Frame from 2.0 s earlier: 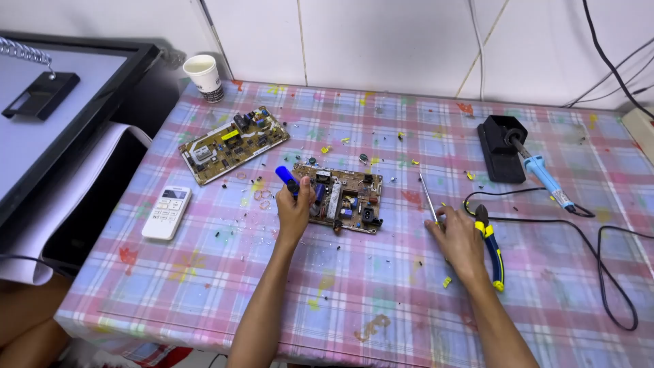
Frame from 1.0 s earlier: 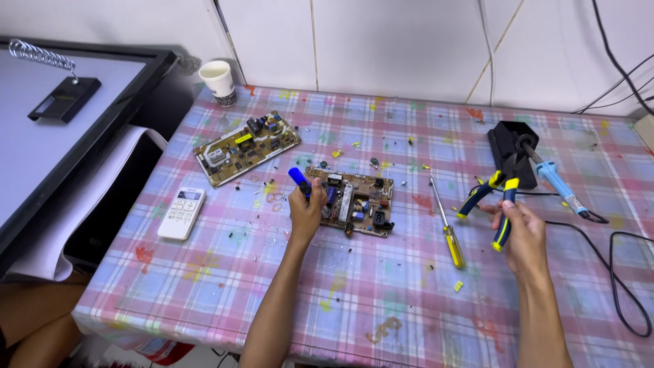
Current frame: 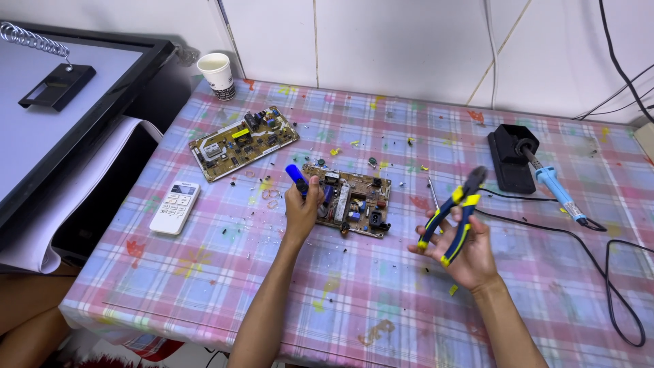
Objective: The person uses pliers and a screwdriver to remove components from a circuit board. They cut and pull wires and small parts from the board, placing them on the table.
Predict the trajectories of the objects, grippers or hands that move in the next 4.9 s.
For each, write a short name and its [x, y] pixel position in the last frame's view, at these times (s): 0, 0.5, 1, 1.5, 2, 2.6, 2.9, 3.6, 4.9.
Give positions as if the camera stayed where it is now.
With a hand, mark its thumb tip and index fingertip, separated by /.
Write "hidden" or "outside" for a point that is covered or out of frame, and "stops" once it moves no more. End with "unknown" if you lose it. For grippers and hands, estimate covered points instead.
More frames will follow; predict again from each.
blue and yellow cutting pliers: [458, 210] [395, 225] [377, 226] [372, 225] [365, 222] [359, 217] [360, 218] [395, 225] [472, 223]
blue and silver desoldering pump: [300, 183] [303, 184] [304, 184] [304, 183] [305, 183] [306, 183] [308, 183] [306, 182] [266, 187]
brown circuit board with silver heatsinks: [346, 201] [346, 201] [345, 200] [343, 200] [340, 200] [333, 200] [331, 200] [330, 202] [348, 206]
left hand: [316, 176]/[320, 195] [317, 177]/[322, 198] [320, 177]/[321, 197] [318, 177]/[321, 197] [318, 177]/[320, 195] [319, 176]/[322, 198] [321, 178]/[324, 199] [321, 178]/[324, 198] [278, 174]/[286, 183]
right hand: [476, 219]/[460, 223] [409, 250]/[411, 234] [399, 250]/[385, 227] [395, 245]/[382, 225] [395, 231]/[366, 207] [375, 197]/[380, 197] [381, 201]/[387, 200] [408, 236]/[407, 216] [461, 232]/[483, 222]

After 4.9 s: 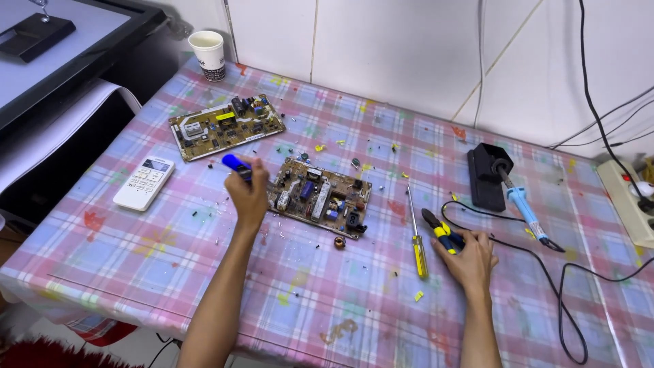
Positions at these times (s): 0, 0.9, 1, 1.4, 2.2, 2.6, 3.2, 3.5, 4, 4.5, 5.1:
blue and yellow cutting pliers: [443, 233] [437, 229] [437, 227] [432, 217] stops
blue and silver desoldering pump: [243, 172] [239, 158] [241, 152] [229, 128] hidden [251, 105] [264, 147] [257, 153] [255, 167] [240, 173] [240, 173]
small copper coil: [339, 242] [339, 242] [339, 242] [339, 242] [339, 242] [339, 242] [339, 242] [350, 245] [357, 249] stops
brown circuit board with silver heatsinks: [320, 198] [320, 198] [320, 198] [329, 195] [344, 206] stops
left hand: [257, 160]/[265, 171] [267, 160]/[269, 171] [270, 160]/[272, 173] [263, 158]/[268, 169] [267, 170]/[264, 171] [310, 177]/[304, 170] [283, 187]/[284, 170] [277, 188]/[280, 172] [262, 197]/[270, 181] [259, 202]/[268, 187] [256, 203]/[262, 186]
right hand: [432, 241]/[454, 234] [432, 239]/[450, 233] [432, 237]/[448, 228] [376, 232]/[382, 228] [421, 230]/[461, 206] [407, 245]/[410, 241] [370, 254]/[369, 246] [345, 261]/[347, 250] [369, 252]/[360, 247] [356, 260]/[359, 244] [358, 262]/[361, 246]

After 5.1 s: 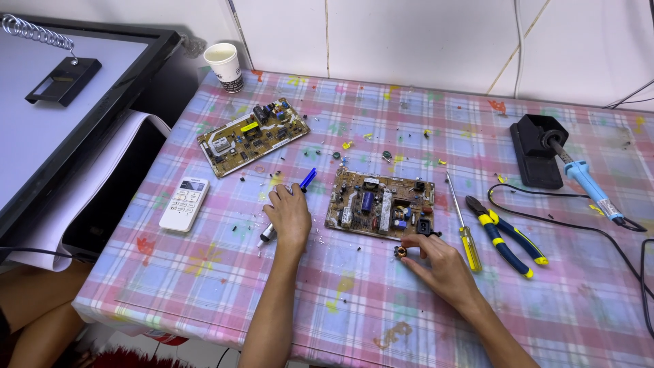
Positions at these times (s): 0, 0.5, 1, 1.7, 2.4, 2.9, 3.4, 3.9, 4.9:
yellow-handled screwdriver: [463, 225] [463, 225] [462, 227] [473, 232] [455, 237] [436, 247] [437, 241] [439, 261] [427, 243]
small copper coil: [401, 251] [398, 252] [398, 252] [398, 252] [398, 252] [394, 251] [399, 318] [390, 312] [375, 254]
left hand: [290, 210]/[294, 192] [290, 208]/[294, 191] [308, 199]/[294, 184] [321, 181]/[311, 171] [321, 181]/[313, 172] [329, 183]/[323, 176] [329, 183]/[325, 176] [346, 189]/[342, 183] [344, 189]/[341, 183]
right hand: [403, 262]/[404, 245] [400, 262]/[403, 241] [456, 242]/[467, 227] [511, 218]/[508, 219] [493, 229]/[493, 229] [469, 233]/[477, 232] [460, 220]/[463, 227] [464, 232]/[463, 238] [474, 235]/[474, 235]

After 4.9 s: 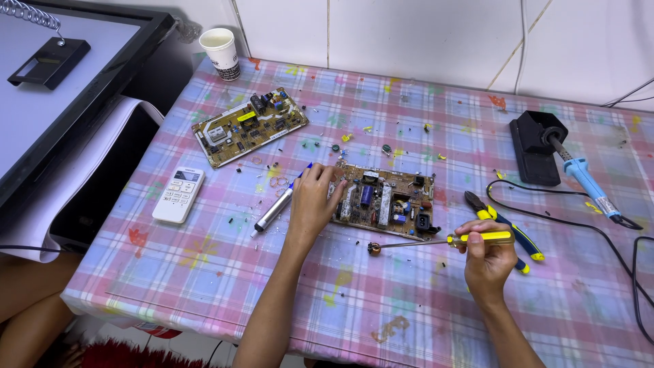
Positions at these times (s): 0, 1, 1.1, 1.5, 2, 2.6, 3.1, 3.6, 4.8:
yellow-handled screwdriver: [450, 240] [478, 237] [478, 236] [479, 239] [480, 240] [478, 240] [479, 240] [481, 241] [454, 244]
small copper coil: [374, 248] [381, 250] [381, 249] [381, 250] hidden hidden [391, 249] [391, 245] hidden
left hand: [344, 183]/[341, 176] [383, 254]/[393, 239] [376, 249]/[392, 237] [382, 255]/[395, 238] [382, 248]/[397, 237] [385, 254]/[403, 234] [395, 257]/[405, 238] [399, 223]/[393, 212] [407, 237]/[409, 219]
right hand: [475, 231]/[475, 231] [505, 218]/[511, 220] [505, 216]/[512, 219] [510, 222]/[518, 226] [511, 223]/[519, 227] [507, 222]/[515, 228] [507, 222]/[515, 227] [510, 223]/[518, 228] [474, 238]/[488, 238]

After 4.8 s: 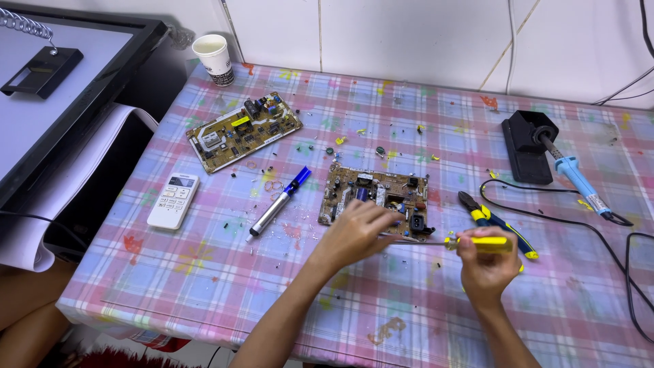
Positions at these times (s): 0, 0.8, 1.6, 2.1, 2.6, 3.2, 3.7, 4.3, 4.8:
yellow-handled screwdriver: [448, 243] [361, 222] [335, 202] [342, 215] [356, 231] [346, 222] [326, 216] [318, 211] [318, 209]
left hand: [401, 238]/[402, 219] [391, 219]/[373, 202] [350, 203]/[350, 200] [359, 214]/[359, 214] [377, 236]/[373, 236] [375, 227]/[362, 229] [353, 221]/[344, 223] [342, 212]/[333, 218] [341, 210]/[333, 218]
right hand: [467, 237]/[480, 237] [465, 246]/[470, 240] [367, 248]/[383, 249] [374, 249]/[381, 243] [378, 248]/[383, 241] [375, 249]/[379, 238] [369, 244]/[375, 238] [371, 243]/[383, 241] [378, 247]/[383, 242]

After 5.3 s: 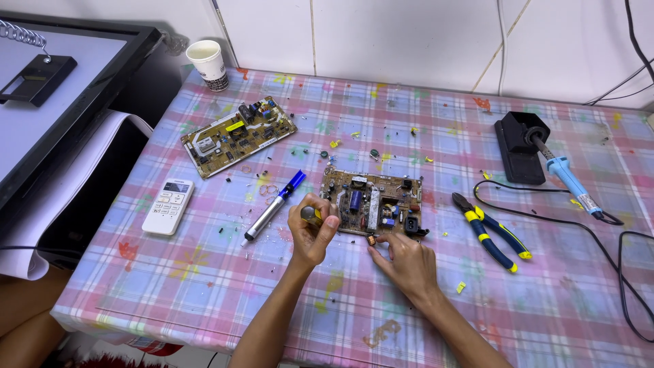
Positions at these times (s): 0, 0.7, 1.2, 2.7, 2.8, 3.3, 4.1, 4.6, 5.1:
yellow-handled screwdriver: [314, 214] [314, 214] [315, 214] [378, 252] stops
small copper coil: [372, 240] [376, 240] [380, 235] [406, 215] [404, 216] [400, 217] [401, 217] [395, 212] [386, 205]
left hand: [335, 215]/[328, 223] [335, 216]/[327, 224] [337, 215]/[329, 223] [403, 226]/[400, 218] [402, 224]/[399, 216] [398, 220]/[387, 209] [399, 223]/[397, 216] [393, 218]/[389, 210] [385, 213]/[379, 208]
right hand: [372, 250]/[379, 244] [377, 248]/[382, 242] [384, 246]/[384, 236] [406, 226]/[404, 215] [404, 225]/[403, 214] [399, 229]/[400, 221] [402, 225]/[399, 217] [409, 219]/[405, 210] [481, 219]/[491, 228]

